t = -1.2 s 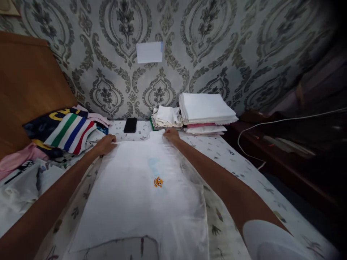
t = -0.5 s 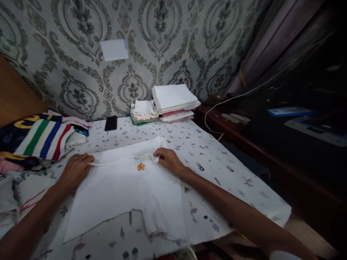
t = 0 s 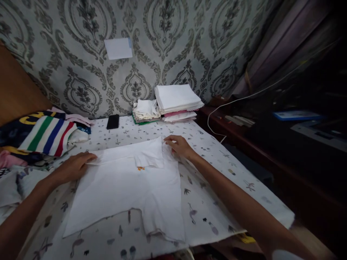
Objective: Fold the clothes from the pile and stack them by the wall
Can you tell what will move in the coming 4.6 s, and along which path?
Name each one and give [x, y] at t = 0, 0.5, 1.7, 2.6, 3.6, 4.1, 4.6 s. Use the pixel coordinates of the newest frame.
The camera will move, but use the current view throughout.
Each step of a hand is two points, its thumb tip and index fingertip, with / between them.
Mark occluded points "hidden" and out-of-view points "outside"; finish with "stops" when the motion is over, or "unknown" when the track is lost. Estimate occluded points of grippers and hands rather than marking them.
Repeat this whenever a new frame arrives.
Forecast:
white T-shirt with small orange patch: [129, 186] [131, 186] [129, 183] [126, 164] [137, 162] [134, 164] [130, 164]
left hand: [88, 165]/[96, 158] [102, 155]/[106, 151] [84, 224]/[91, 218] [87, 178]/[86, 173] [117, 158]/[116, 153] [148, 146]/[146, 147] [149, 145]/[149, 145]
right hand: [167, 143]/[163, 144] [162, 139]/[161, 140] [181, 226]/[169, 217] [165, 155]/[163, 152] [176, 168]/[173, 159] [179, 170]/[175, 158] [179, 167]/[174, 161]

